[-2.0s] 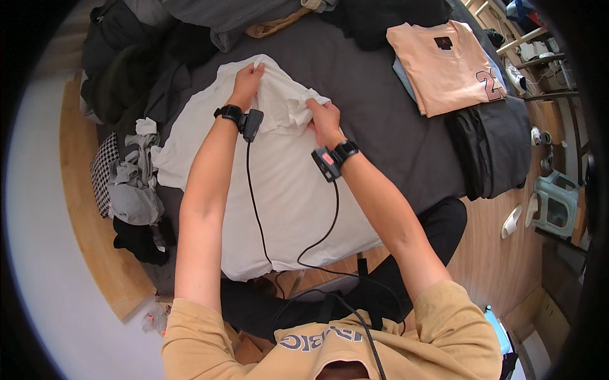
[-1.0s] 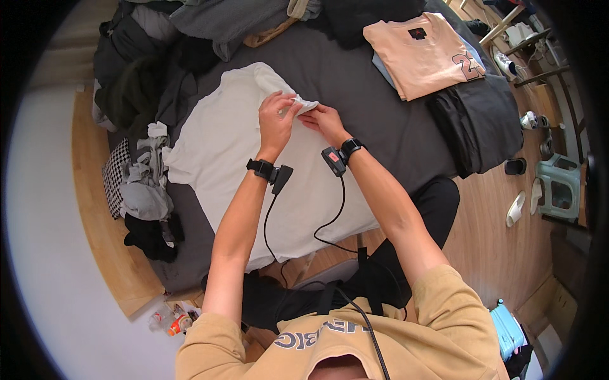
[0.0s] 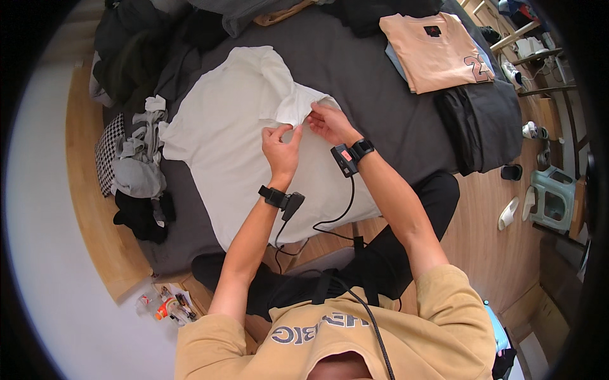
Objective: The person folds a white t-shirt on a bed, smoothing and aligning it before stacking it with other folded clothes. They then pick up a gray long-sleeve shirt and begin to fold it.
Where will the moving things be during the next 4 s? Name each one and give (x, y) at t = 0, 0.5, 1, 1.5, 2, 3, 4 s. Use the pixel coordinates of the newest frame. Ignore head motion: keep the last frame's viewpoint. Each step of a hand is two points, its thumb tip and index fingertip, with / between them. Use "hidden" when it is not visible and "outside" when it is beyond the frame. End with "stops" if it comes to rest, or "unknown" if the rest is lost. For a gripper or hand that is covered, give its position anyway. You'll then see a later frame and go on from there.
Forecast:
left hand: (298, 126)/(291, 127) (299, 125)/(299, 126) (296, 124)/(296, 125) (301, 138)/(304, 140) (271, 64)/(263, 73) (266, 48)/(266, 54) (248, 107)/(244, 103)
right hand: (313, 103)/(309, 108) (313, 99)/(312, 107) (309, 92)/(309, 97) (314, 97)/(315, 99) (319, 94)/(313, 95) (321, 95)/(315, 94) (322, 93)/(317, 92)

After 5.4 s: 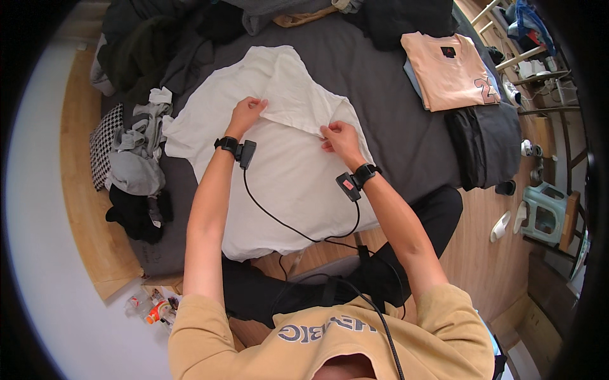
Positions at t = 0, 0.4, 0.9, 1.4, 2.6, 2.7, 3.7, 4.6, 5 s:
white t-shirt: (274, 157) (275, 153) (279, 147) (280, 143) (287, 148) (287, 148) (290, 154) (285, 146) (288, 148)
left hand: (264, 105)/(259, 107) (282, 70)/(272, 68) (291, 43)/(288, 51) (292, 45)/(294, 40) (294, 40)/(292, 34) (294, 40)/(292, 34) (307, 124)/(309, 117) (269, 68)/(263, 75) (267, 85)/(262, 88)
right hand: (322, 129)/(325, 131) (321, 128)/(319, 121) (315, 134)/(315, 120) (312, 137)/(310, 119) (343, 96)/(347, 97) (344, 96)/(348, 96) (337, 101)/(338, 92) stops

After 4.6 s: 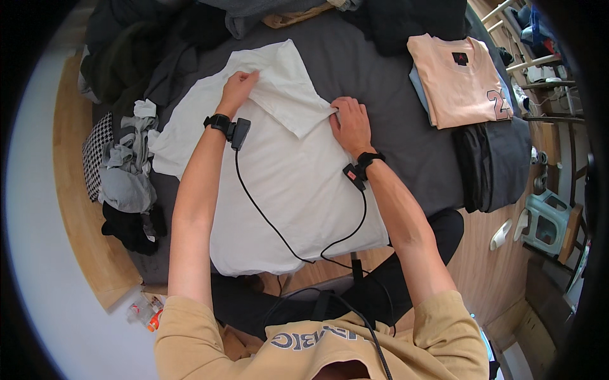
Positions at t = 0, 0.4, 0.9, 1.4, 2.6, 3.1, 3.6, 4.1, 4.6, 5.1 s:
white t-shirt: (276, 161) (279, 164) (277, 167) (276, 171) (275, 176) (275, 182) (276, 181) (280, 170) (270, 168) (274, 167)
left hand: (258, 74)/(252, 81) (256, 93)/(251, 96) (255, 96)/(254, 100) (256, 90)/(259, 98) (275, 143)/(273, 147) (288, 157)/(285, 163) (280, 148)/(277, 156) (260, 83)/(263, 87) (279, 50)/(279, 54) (256, 111)/(252, 97)
right hand: (333, 114)/(333, 106) (334, 110)/(336, 104) (343, 106)/(342, 98) (321, 106)/(319, 110) (342, 125)/(343, 125) (346, 126)/(348, 127) (342, 126)/(345, 126) (331, 107)/(325, 113) (323, 116)/(321, 103) (336, 133)/(342, 128)

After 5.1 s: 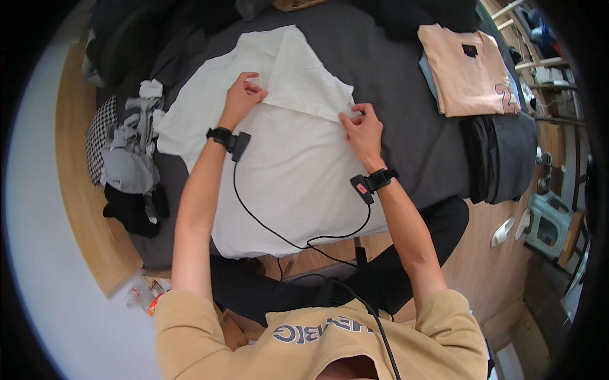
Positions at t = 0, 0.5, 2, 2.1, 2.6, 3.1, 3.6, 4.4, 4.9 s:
white t-shirt: (281, 147) (277, 136) (289, 135) (294, 139) (304, 137) (310, 136) (306, 138) (297, 144) (298, 131)
left hand: (265, 92)/(261, 78) (239, 187)/(224, 169) (180, 153)/(175, 154) (197, 158)/(190, 156) (204, 156)/(218, 152) (199, 153)/(206, 144) (216, 153)/(209, 149) (225, 168)/(211, 162) (197, 156)/(194, 153)
right hand: (345, 116)/(351, 112) (315, 123)/(312, 96) (162, 99)/(171, 96) (173, 108)/(188, 98) (209, 92)/(219, 88) (197, 88)/(203, 90) (205, 103)/(219, 97) (218, 149)/(199, 139) (229, 177)/(212, 162)

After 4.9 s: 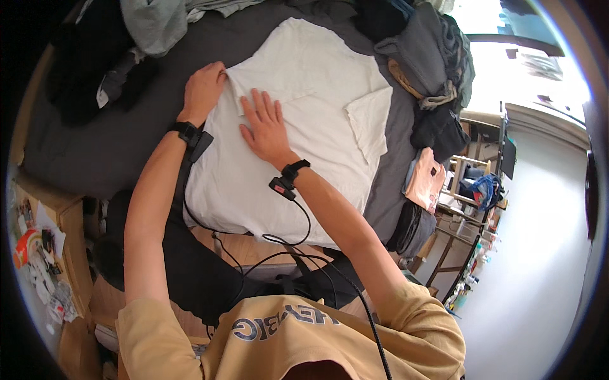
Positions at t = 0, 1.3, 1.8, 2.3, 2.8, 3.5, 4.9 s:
white t-shirt: (297, 133) (288, 129) (281, 128) (283, 124) (285, 123) (289, 135) (286, 135)
left hand: (224, 75)/(223, 69) (207, 174)/(204, 169) (194, 202)/(185, 189) (173, 213)/(170, 216) (183, 206)/(171, 200) (352, 253)/(356, 237) (340, 240)/(335, 233)
right hand: (243, 127)/(245, 99) (256, 233)/(243, 223) (343, 213)/(353, 206) (332, 229)/(335, 232) (352, 224)/(355, 222) (378, 148)/(381, 142) (371, 136)/(371, 135)

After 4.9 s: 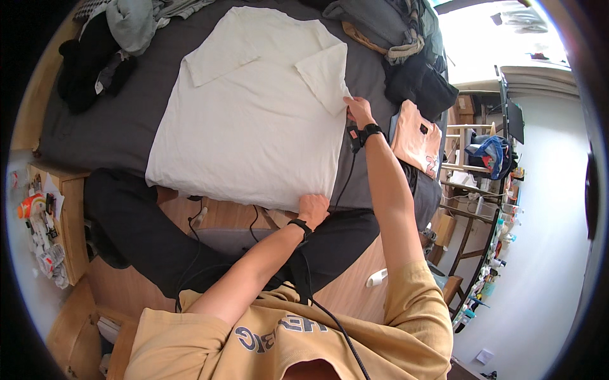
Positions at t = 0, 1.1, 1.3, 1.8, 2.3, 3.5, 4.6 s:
white t-shirt: (257, 109) (243, 110) (233, 109) (237, 114) (237, 118) (239, 106) (235, 107)
left hand: (326, 212)/(319, 204) (266, 193)/(259, 193) (245, 196)/(241, 196) (244, 192)/(234, 193) (239, 204)/(234, 204) (236, 209)/(229, 214) (186, 168)/(176, 163)
right hand: (343, 99)/(345, 100) (315, 58)/(324, 53) (288, 53)/(291, 48) (283, 70)/(275, 63) (268, 68)/(275, 63) (294, 32)/(315, 22) (246, 205)/(235, 192)

